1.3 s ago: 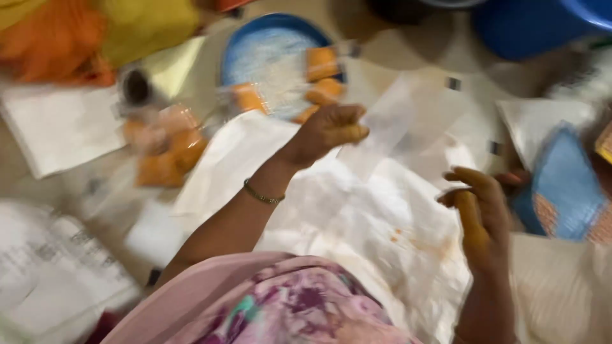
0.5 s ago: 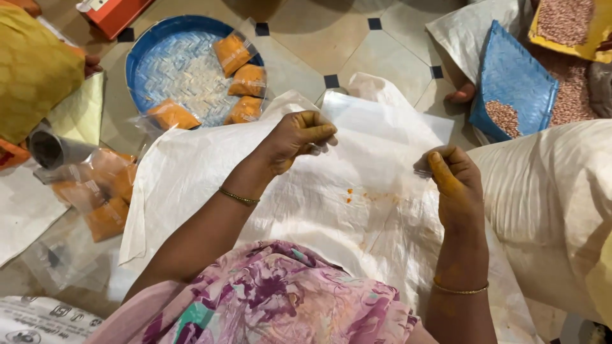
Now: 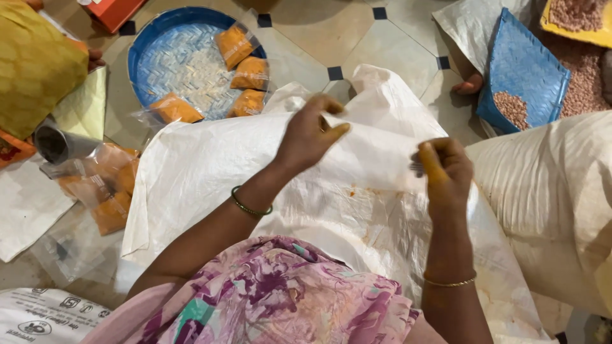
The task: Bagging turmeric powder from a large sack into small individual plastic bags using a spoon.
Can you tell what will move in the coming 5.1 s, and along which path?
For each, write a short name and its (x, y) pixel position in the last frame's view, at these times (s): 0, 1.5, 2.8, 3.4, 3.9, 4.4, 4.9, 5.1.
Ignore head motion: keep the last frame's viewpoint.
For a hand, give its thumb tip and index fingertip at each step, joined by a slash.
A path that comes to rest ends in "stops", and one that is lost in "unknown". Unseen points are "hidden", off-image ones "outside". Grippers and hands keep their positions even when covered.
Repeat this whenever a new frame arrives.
small clear plastic bag: (382, 143) (357, 151) (370, 172) (381, 205) (389, 208) (417, 170) (406, 149) (406, 148)
left hand: (351, 127)/(341, 115) (368, 172)/(367, 172) (384, 186)/(374, 180) (347, 225)/(395, 165) (355, 203)/(408, 166) (379, 191)/(405, 120) (384, 186)/(396, 107) (384, 182)/(396, 105)
right hand: (422, 146)/(419, 148) (360, 185)/(363, 177) (375, 190)/(364, 177) (371, 185)/(352, 168) (420, 189)/(381, 170) (609, 240)/(602, 227) outside outside

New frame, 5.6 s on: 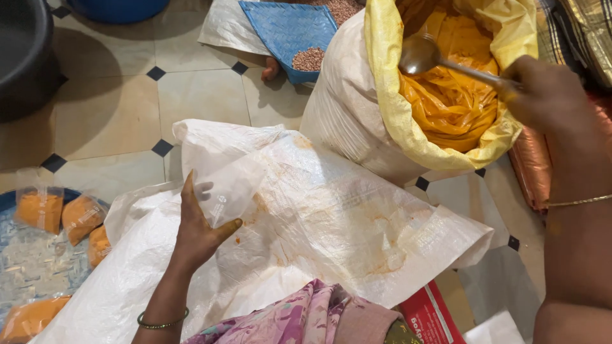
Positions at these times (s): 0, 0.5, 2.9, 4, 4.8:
small clear plastic bag: (232, 191) (229, 191) (362, 41) (273, 115) (263, 114)
long steel spoon: (451, 65) (458, 80) hidden (282, 85) (411, 37)
left hand: (242, 225)/(194, 171) (241, 226)/(193, 172) (327, 97)/(328, 12) (238, 117)/(265, 112) (232, 111)/(263, 106)
right hand: (497, 84)/(510, 82) (508, 94)/(504, 98) unknown

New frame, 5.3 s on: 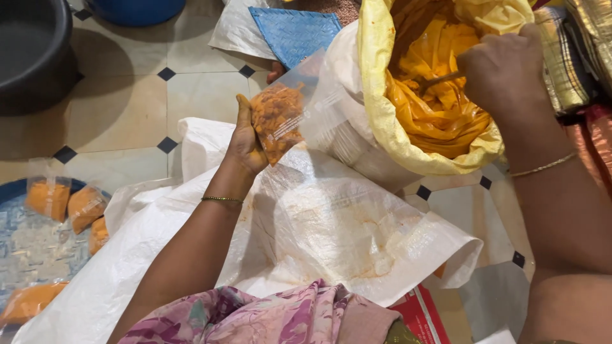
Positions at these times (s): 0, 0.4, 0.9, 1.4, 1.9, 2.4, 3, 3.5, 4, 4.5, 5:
small clear plastic bag: (284, 115) (293, 113) (292, 96) (298, 107) (307, 104) (296, 119) (269, 135) (256, 125) (271, 126) (282, 119) (277, 118)
long steel spoon: (440, 80) (450, 103) (450, 92) (464, 76) (418, 57) (328, 98) (311, 89) (389, 98) (447, 105) (449, 99) (489, 74)
left hand: (235, 92)/(283, 88) (244, 92)/(284, 87) (245, 77)/(283, 73) (253, 82)/(289, 80) (254, 82)/(295, 84) (242, 98)/(286, 97) (217, 117)/(264, 118) (210, 108)/(255, 106) (225, 106)/(270, 109) (236, 96)/(282, 102) (232, 93)/(278, 97)
right hand: (483, 73)/(474, 75) (471, 102)/(472, 92) (496, 104)/(494, 91) (511, 90)/(507, 81) (473, 62)/(466, 54) (364, 78)/(358, 68) (347, 43)/(340, 42) unknown

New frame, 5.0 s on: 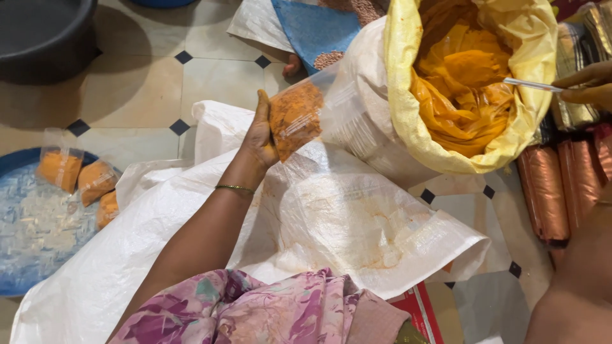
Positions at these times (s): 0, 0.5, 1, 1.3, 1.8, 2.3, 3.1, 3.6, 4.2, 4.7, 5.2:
small clear plastic bag: (301, 115) (305, 123) (293, 132) (288, 132) (289, 132) (296, 122) (303, 106) (279, 104) (221, 127) (219, 117) (218, 133)
long steel spoon: (514, 82) (438, 72) (338, 97) (331, 98) (382, 85) (365, 95) (509, 115) (496, 123) hidden hidden hidden
left hand: (259, 88)/(303, 95) (257, 99)/(305, 102) (242, 110)/(291, 113) (234, 117)/(282, 117) (240, 116)/(282, 115) (247, 101)/(292, 102) (252, 83)/(294, 71) (221, 94)/(270, 76) (198, 133)/(168, 103) (203, 108)/(203, 113) (228, 108)/(229, 97)
right hand: (563, 98)/(551, 95) (514, 70)/(503, 64) (368, 70)/(357, 67) (364, 69)/(357, 64) (428, 70)/(417, 64) (408, 91)/(403, 79) (538, 122)/(540, 114) (481, 82)/(482, 76) (230, 100)/(230, 98) (251, 89)/(255, 91) (235, 108)/(232, 100)

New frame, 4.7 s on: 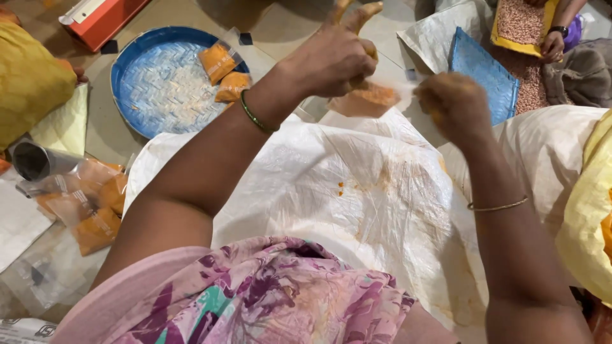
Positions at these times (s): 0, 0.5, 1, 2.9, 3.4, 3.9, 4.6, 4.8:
small clear plastic bag: (368, 98) (360, 112) (362, 103) (339, 131) (333, 132) (326, 101) hidden hidden
small clear plastic bag: hidden hidden hidden outside (86, 18) (171, 86) stops
left hand: (361, 83)/(359, 86) (386, 96)/(394, 87) (334, 119)/(355, 135) outside/(3, 10) (68, 27)/(55, 19) (208, 68)/(206, 36) unknown
right hand: (416, 92)/(417, 96) (392, 101)/(395, 92) (411, 65)/(414, 80) (365, 92)/(365, 95) (367, 93)/(374, 103) (349, 61)/(350, 63) (405, 118)/(408, 108) (428, 139)/(425, 131)

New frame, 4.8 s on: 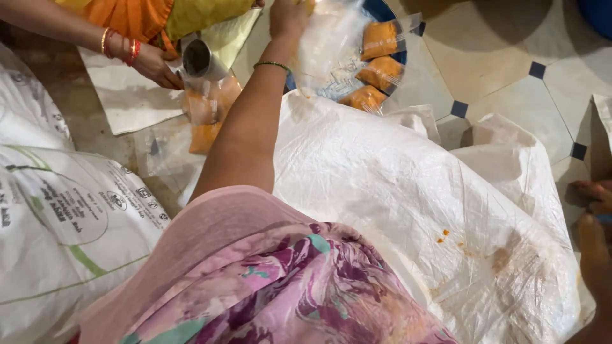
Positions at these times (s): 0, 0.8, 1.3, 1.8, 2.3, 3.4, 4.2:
small clear plastic bag: (330, 43) (280, 82) (251, 105) (271, 84) hidden (464, 258) (604, 253)
steel mug with handle: (202, 62) (202, 62) (202, 62) (234, 6) (352, 81) (483, 299) outside
left hand: outside/(299, 2) (268, 70)/(265, 77) (242, 88)/(220, 69) (263, 61)/(269, 54) (365, 138)/(378, 129) (518, 277)/(530, 256) outside
right hand: (591, 221)/(593, 211) (545, 230)/(553, 220) (536, 229)/(542, 221) (506, 218)/(507, 204) outside outside outside

